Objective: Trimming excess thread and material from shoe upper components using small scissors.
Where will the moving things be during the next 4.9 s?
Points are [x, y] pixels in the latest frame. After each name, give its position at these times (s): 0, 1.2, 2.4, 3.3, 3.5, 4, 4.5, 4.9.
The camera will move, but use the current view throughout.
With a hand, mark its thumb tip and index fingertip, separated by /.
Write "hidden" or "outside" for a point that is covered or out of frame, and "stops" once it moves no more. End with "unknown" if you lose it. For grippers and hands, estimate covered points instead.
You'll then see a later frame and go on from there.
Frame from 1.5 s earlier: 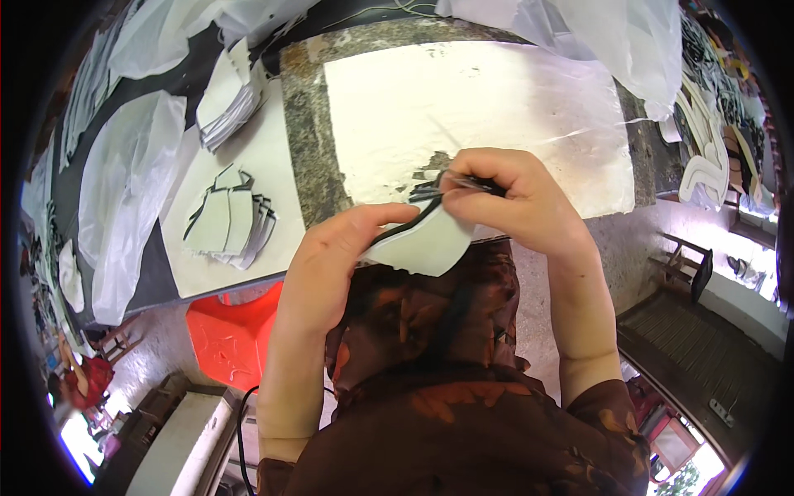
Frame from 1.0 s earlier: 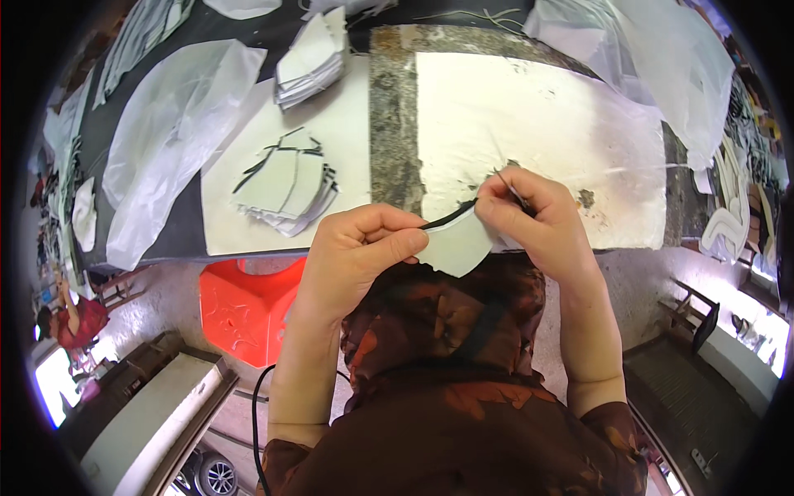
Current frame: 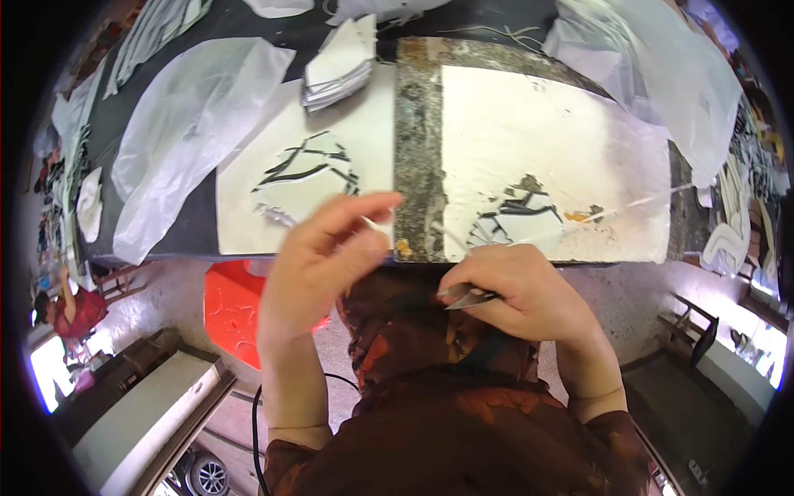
small black thread snips: [474, 298] [522, 222] [528, 211] [547, 216] [553, 217] [553, 220] [555, 212] [549, 208]
grey shoe piece with black edge: [527, 228] [515, 236] [518, 236] [535, 234] [539, 233] [542, 232] stops
long thin white tape strip: [595, 216] [620, 198] [622, 197] stops
left hand: [374, 235]/[378, 202] [492, 266]/[510, 241] [488, 260]/[504, 239] [489, 255]/[509, 221] [492, 254]/[510, 224] [505, 250]/[519, 224] [499, 257]/[528, 226] [501, 256]/[527, 222]
right hand: [460, 306]/[447, 287] [509, 225]/[520, 221] [524, 219]/[529, 211] [540, 219]/[544, 219] [544, 218]/[546, 219] [547, 223]/[547, 221] [551, 217]/[553, 218] [544, 212]/[549, 213]

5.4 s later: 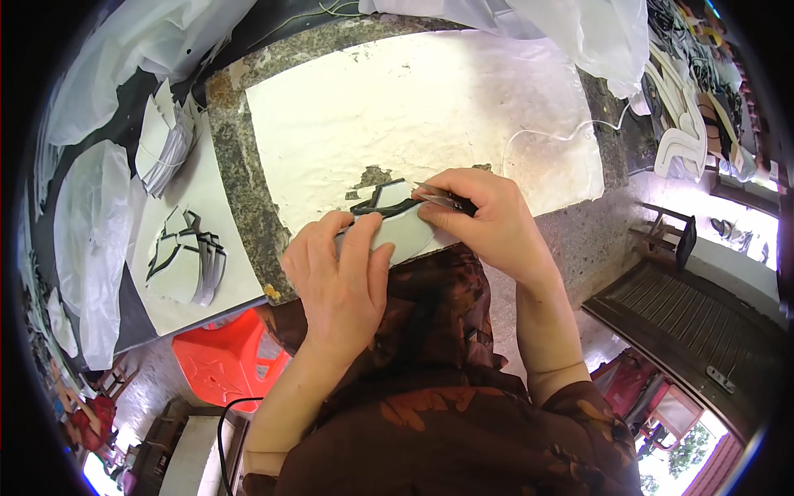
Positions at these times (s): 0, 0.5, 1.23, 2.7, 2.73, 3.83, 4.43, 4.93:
small black thread snips: [447, 200] [450, 216] [438, 210] [428, 219] [427, 226] [392, 238] [391, 216] [346, 247]
grey shoe piece with black edge: [402, 231] [404, 237] [405, 243] [358, 277] [358, 281] [376, 289] [355, 293] [231, 300]
long thin white tape strip: [519, 133] [519, 135] [520, 131] [509, 158] [507, 159] [516, 146] [496, 148] [442, 170]
left hand: [381, 249]/[371, 217] [385, 241]/[380, 222] [384, 246]/[375, 236] [355, 271]/[355, 253] [353, 270]/[354, 253] [372, 270]/[373, 249] [326, 262]/[335, 274] [210, 295]/[213, 293]
right hand: [428, 214]/[426, 195] [431, 225]/[424, 203] [425, 234]/[417, 212] [408, 240]/[384, 233] [416, 234]/[388, 227] [384, 256]/[380, 229] [368, 253]/[379, 251] [320, 265]/[318, 256]

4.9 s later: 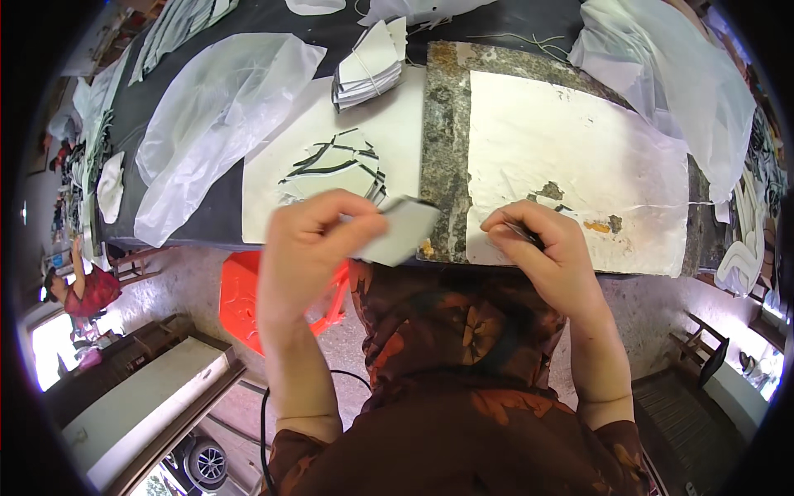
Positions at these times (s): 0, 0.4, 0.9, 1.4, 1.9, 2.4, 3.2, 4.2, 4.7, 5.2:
small black thread snips: [524, 233] [515, 280] [534, 296] [620, 252] [546, 218] [539, 211] [541, 215] [562, 218] [560, 221] [570, 223]
grey shoe piece with black edge: [398, 232] [335, 187] stops
grey shoe piece with black edge: hidden [555, 234] [555, 234] [555, 244] [532, 231] [524, 226] [526, 231] [543, 236] stops
fanned stack of grey shoe pieces: [530, 223] [530, 223] [530, 223] [549, 225] [531, 208] stops
long thin white tape strip: [617, 205] [618, 226] [637, 229] [645, 222] [641, 215] [640, 215] [640, 216] [643, 215] [642, 213] [646, 209]
left hand: [376, 219]/[372, 219] [295, 155]/[270, 131] [503, 262]/[504, 258] [518, 271]/[543, 243] [519, 274]/[526, 248] [515, 272]/[526, 248] [516, 261]/[525, 243] [518, 261]/[530, 219] [516, 260]/[534, 221] [517, 259]/[539, 223]
right hand: [495, 238]/[493, 231] [498, 283]/[488, 269] [514, 309]/[513, 285] [598, 252]/[596, 253] [533, 219]/[536, 221] [528, 214]/[534, 214] [535, 218]/[543, 217] [557, 222]/[561, 220] [557, 224]/[562, 223] [565, 224]/[569, 224]

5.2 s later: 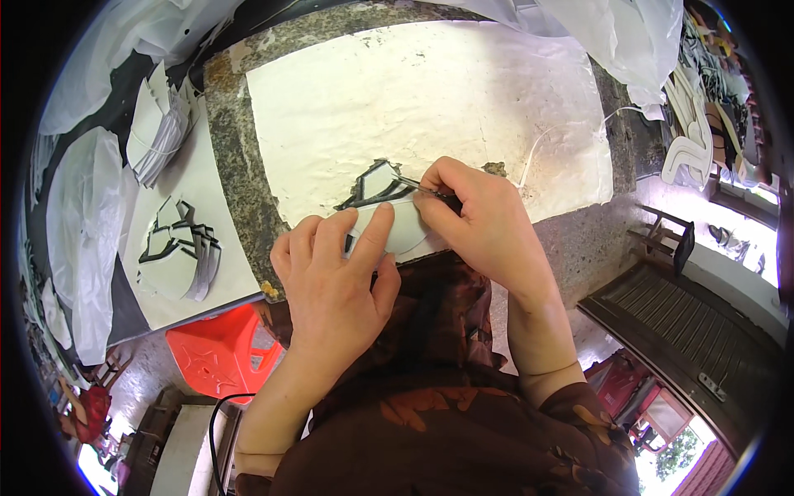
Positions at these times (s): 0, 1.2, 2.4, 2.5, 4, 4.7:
small black thread snips: [433, 192] [431, 182] [436, 195] [435, 196] [427, 213] [426, 203]
grey shoe piece with black edge: [398, 228] [400, 226] [382, 239] [381, 240] [393, 260] [387, 271]
long thin white tape strip: [537, 140] [549, 124] [560, 132] [560, 133] [556, 128] [556, 142]
left hand: [379, 259]/[387, 212] [379, 254]/[398, 206] [386, 256]/[380, 201] [385, 255]/[377, 205] [361, 248]/[366, 237] [354, 258]/[355, 246]
right hand: [424, 198]/[433, 193] [425, 184]/[429, 179] [413, 218]/[415, 198] [413, 218]/[414, 198] [413, 237]/[402, 197] [399, 227]/[397, 232]

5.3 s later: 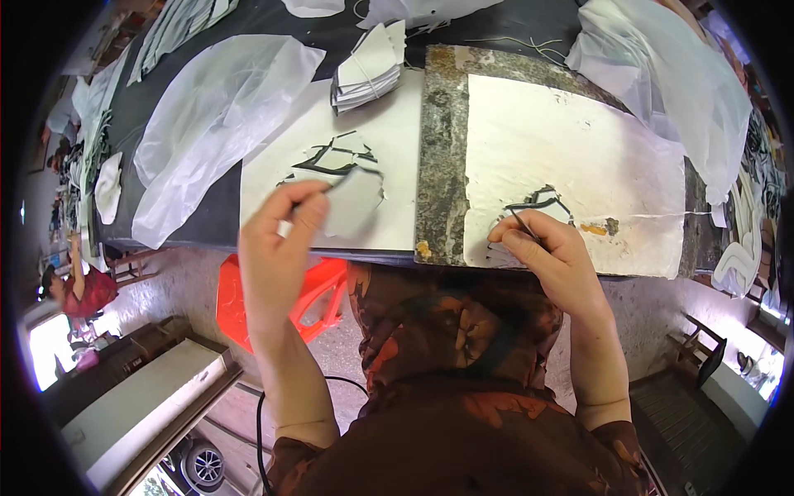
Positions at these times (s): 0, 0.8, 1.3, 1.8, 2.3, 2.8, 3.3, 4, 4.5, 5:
small black thread snips: [525, 228] [516, 313] [571, 271] [531, 209] [527, 208] [522, 211] [531, 202] [535, 204] [538, 199] [540, 199]
grey shoe piece with black edge: [349, 203] [324, 183] stops
grey shoe piece with black edge: [546, 213] [546, 213] [546, 213] [525, 221] [521, 217] [521, 224] [532, 224] [538, 226] [544, 225] [545, 225]
long thin white tape strip: [627, 217] [616, 235] [629, 221] [630, 214] [631, 214] [631, 215] [634, 212] [636, 209] [639, 208] [641, 202]
left hand: [326, 201]/[320, 186] [498, 247]/[502, 220] [501, 262]/[503, 233] [506, 268]/[519, 241] [501, 266]/[515, 240] [502, 264]/[512, 240] [502, 263]/[517, 237] [517, 252]/[516, 221] [514, 240]/[521, 213] [514, 239]/[522, 211]
right hand: [504, 239]/[496, 237] [516, 320]/[507, 298] [534, 266]/[538, 255] [518, 216]/[518, 219] [519, 211]/[524, 214] [516, 215]/[522, 211] [529, 207]/[538, 203] [533, 206]/[541, 205] [537, 204]/[548, 203] [540, 204]/[550, 205]

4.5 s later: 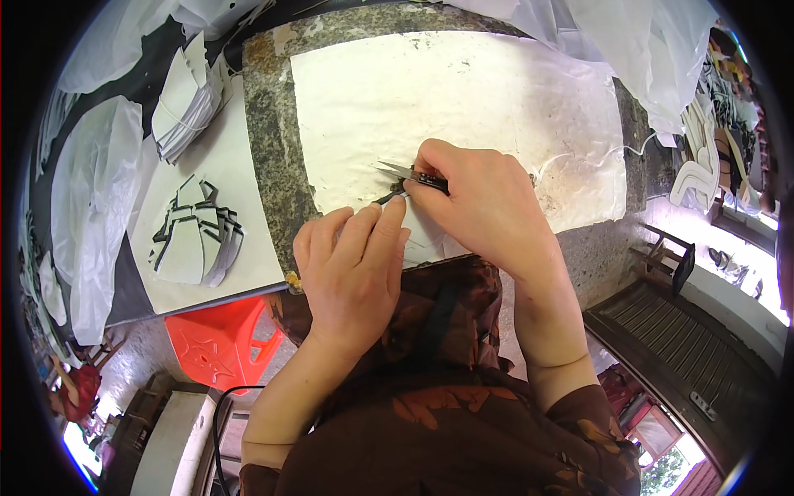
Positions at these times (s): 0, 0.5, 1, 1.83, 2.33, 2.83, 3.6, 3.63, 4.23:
small black thread snips: [418, 177] [421, 176] [454, 167] [446, 157] [472, 161] [485, 180] [480, 209] [479, 209] [464, 222]
grey shoe piece with black edge: [418, 223] [419, 222] [424, 214] [430, 213] [426, 214] [417, 234] [406, 264] [406, 265] [400, 287]
long thin white tape strip: [558, 156] [559, 148] [558, 138] [555, 124] [565, 135] [579, 136] [576, 162] [576, 161] [580, 168]
left hand: [399, 236]/[397, 203] [399, 234]/[398, 201] [394, 235]/[409, 201] [385, 238]/[423, 194] [394, 234]/[389, 191] [395, 263]/[372, 168] [362, 245]/[359, 212] [359, 244]/[356, 212] [396, 266]/[387, 262]
right hand: [417, 184]/[433, 177] [421, 183]/[437, 179] [447, 176]/[461, 172] [441, 169]/[459, 160] [445, 180]/[449, 162] [452, 209]/[454, 208] [437, 238]/[437, 234] [435, 239]/[435, 234] [429, 252]/[434, 245]

